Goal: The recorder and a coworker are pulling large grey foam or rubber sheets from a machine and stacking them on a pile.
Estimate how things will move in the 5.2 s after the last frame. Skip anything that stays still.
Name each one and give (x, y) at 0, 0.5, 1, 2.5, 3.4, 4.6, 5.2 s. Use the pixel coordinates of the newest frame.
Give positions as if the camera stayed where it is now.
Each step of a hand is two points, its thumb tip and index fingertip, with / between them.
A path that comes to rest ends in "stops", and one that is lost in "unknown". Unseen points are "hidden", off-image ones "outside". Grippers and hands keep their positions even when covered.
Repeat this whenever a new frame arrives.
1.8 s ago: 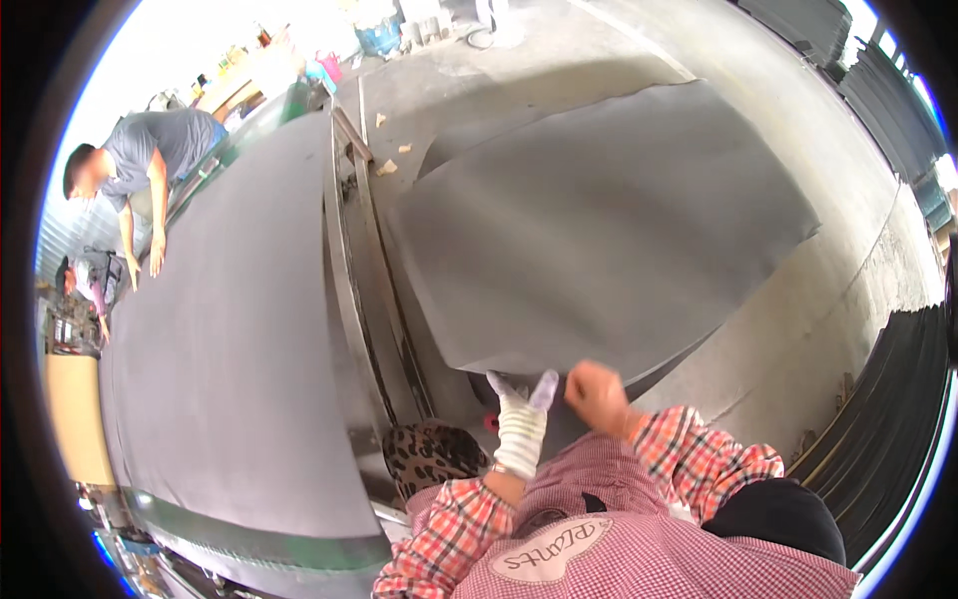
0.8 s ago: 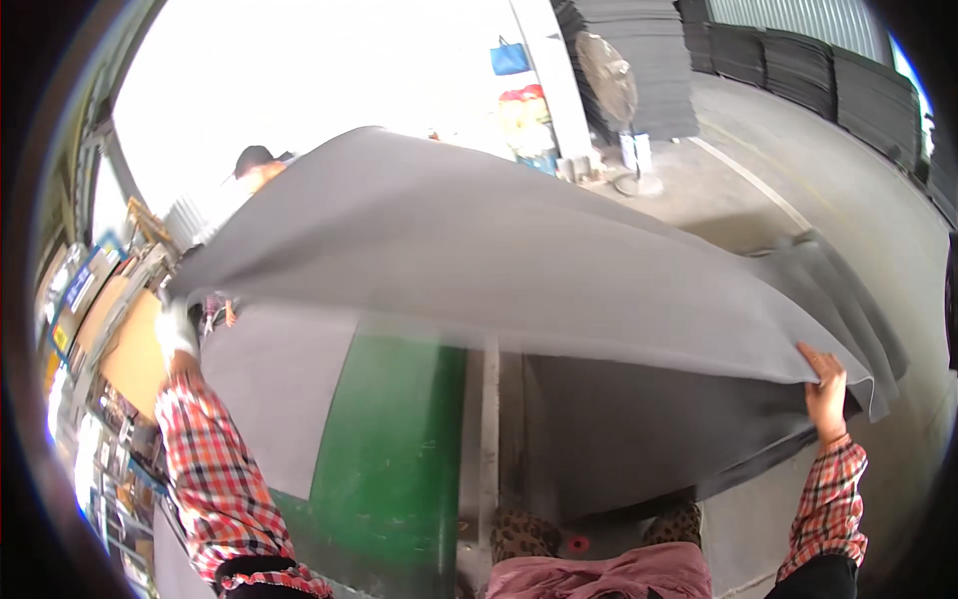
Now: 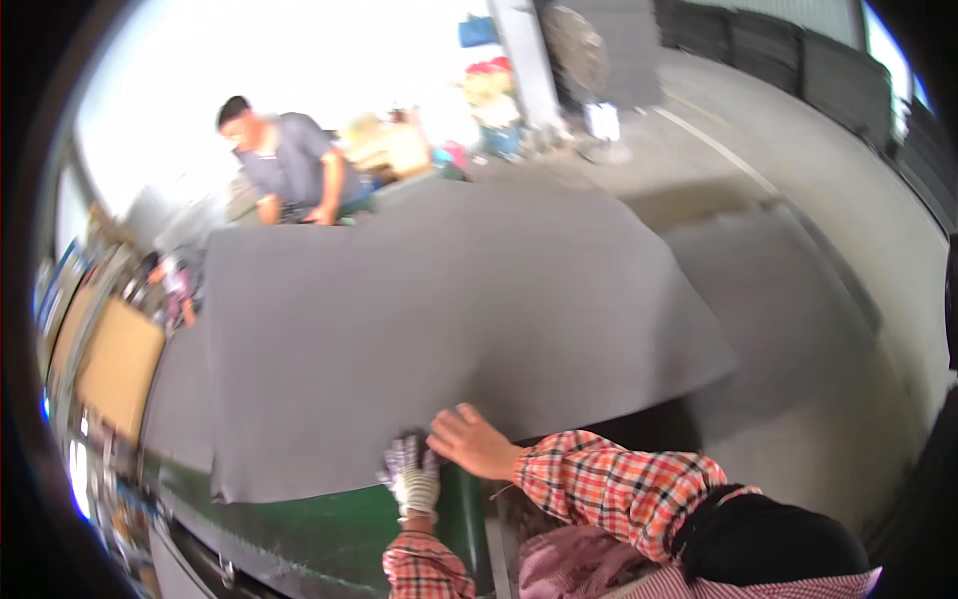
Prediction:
large grey foam sheet: (449, 322) (544, 341) (544, 341) (544, 341) (544, 341) hidden hidden
large grey foam sheet: (778, 314) (769, 297) (716, 317) (729, 354) (416, 336) (624, 326) (624, 326)
left hand: (431, 459)/(413, 443) (587, 508)/(589, 483) (601, 519)/(597, 512) (646, 359)/(640, 357) (287, 460)/(247, 437) (559, 494)/(553, 498) (548, 490)/(539, 497)
right hand: (451, 450)/(437, 436) (654, 479)/(657, 497) (654, 469)/(654, 480) (862, 443)/(856, 438) (517, 397)/(526, 381) (656, 479)/(650, 488) (730, 404)/(716, 401)

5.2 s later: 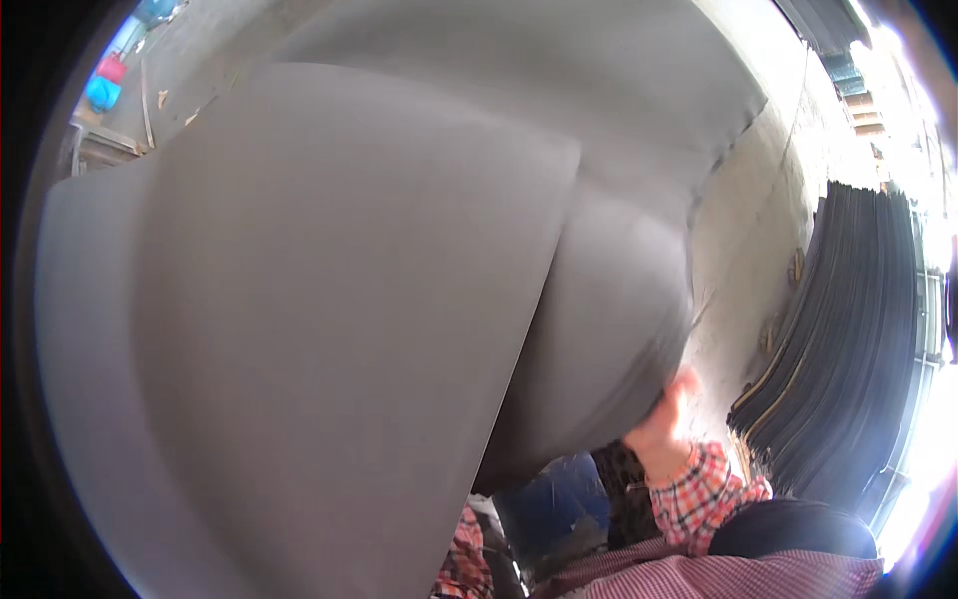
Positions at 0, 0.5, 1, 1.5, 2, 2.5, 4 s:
stack of grey foam sheets: (614, 255) (567, 147) (576, 269) (565, 238) stops
large grey foam sheet: hidden hidden hidden (628, 317) (708, 241) hidden (196, 415)
left hand: (398, 457)/(394, 463) (412, 527)/(415, 513) (415, 547)/(420, 525) (417, 532)/(384, 514) (293, 409)/(298, 401) unknown
right hand: (672, 372)/(622, 336) (642, 341)/(615, 343) (654, 541)/(657, 519) (546, 542)/(536, 514) (658, 552)/(666, 540) unknown

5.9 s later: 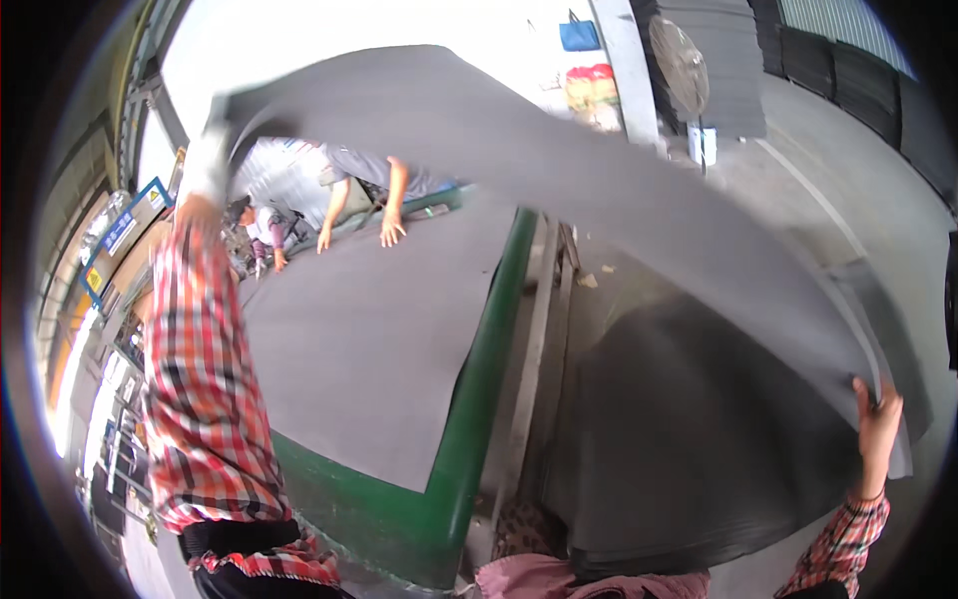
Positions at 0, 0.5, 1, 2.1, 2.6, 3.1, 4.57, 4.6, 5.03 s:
large grey foam sheet: (576, 180) (399, 310) (480, 341) (252, 346) stops
large grey foam sheet: hidden hidden (822, 380) (807, 412) (816, 397) (808, 389) (494, 343) (511, 340) (489, 378)
left hand: (228, 142)/(225, 113) (297, 452)/(323, 442) (372, 446)/(363, 447) (600, 522)/(583, 509) (660, 528)/(644, 499) (746, 505)/(751, 467) (327, 468)/(331, 474) (355, 473)/(350, 481) (410, 498)/(389, 494)
right hand: (862, 392)/(873, 364) (596, 428)/(586, 411) (588, 536)/(591, 521) (646, 540)/(648, 534) (779, 527)/(798, 531) (791, 529)/(785, 536) (696, 468)/(696, 459) (684, 469)/(685, 461) (652, 477)/(649, 470)

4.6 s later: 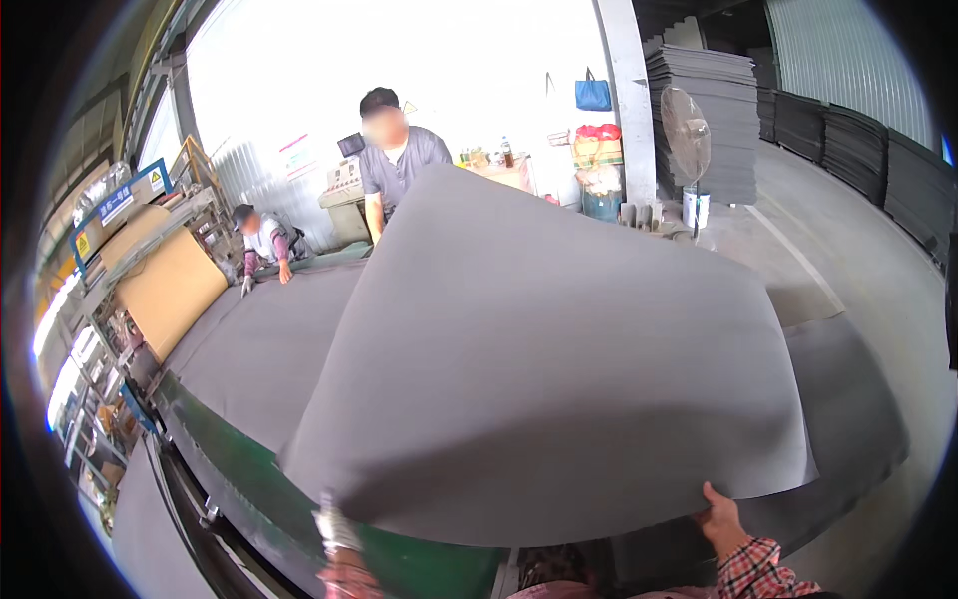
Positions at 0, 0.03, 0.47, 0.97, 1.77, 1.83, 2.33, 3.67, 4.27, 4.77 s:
large grey foam sheet: (546, 367) (559, 367) (534, 402) (544, 415) stops
large grey foam sheet: hidden hidden hidden (814, 435) (814, 435) (814, 435) (789, 430) (767, 373) (617, 353) (556, 385)
left hand: (340, 480)/(339, 488) (368, 489)/(357, 498) (433, 518)/(407, 513) (448, 515)/(412, 503) (572, 573)/(567, 556) (584, 582)/(581, 566) (617, 580)/(617, 570) (702, 253)/(695, 256) (249, 360)/(253, 356) (437, 513)/(417, 503)
right hand: (718, 487)/(716, 481) (707, 489)/(705, 484) (680, 496)/(674, 493) (646, 576)/(648, 552) (650, 586)/(647, 564) (650, 586)/(647, 565) (666, 548)/(668, 547) (831, 439)/(828, 442) (781, 454)/(776, 450) (637, 511)/(632, 507)

